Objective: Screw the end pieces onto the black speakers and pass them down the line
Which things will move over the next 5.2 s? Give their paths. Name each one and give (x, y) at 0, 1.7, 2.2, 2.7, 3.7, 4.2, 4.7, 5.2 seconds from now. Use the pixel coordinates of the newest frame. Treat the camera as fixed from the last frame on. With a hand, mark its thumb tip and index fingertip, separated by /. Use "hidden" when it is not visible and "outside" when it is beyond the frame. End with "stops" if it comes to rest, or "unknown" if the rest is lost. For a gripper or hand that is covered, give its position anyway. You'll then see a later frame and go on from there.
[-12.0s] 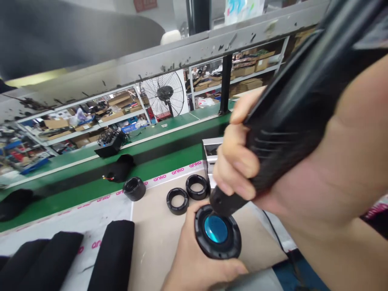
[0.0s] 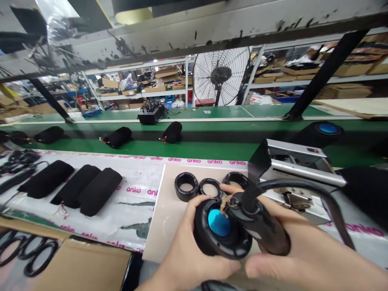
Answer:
black cylindrical speaker: (219, 229) (216, 234) (222, 231) (269, 241) (284, 246) (288, 248) (279, 252) (282, 249)
left hand: (247, 277)/(212, 198) outside/(218, 203) (255, 282)/(218, 201) (299, 286)/(258, 208) outside/(268, 211) outside/(282, 217) outside/(268, 214) outside/(272, 215)

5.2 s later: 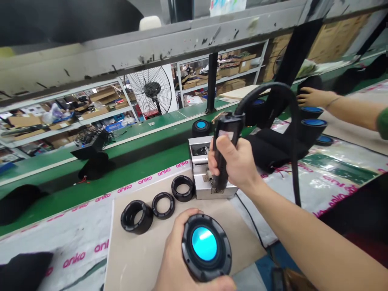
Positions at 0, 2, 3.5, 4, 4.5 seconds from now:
black electric screwdriver: (223, 150) (259, 116) hidden hidden hidden
left hand: (231, 286)/(198, 214) outside/(198, 214) outside/(196, 210) outside/(202, 210) outside/(198, 211)
right hand: (215, 136)/(215, 157) (245, 83)/(230, 129) unknown

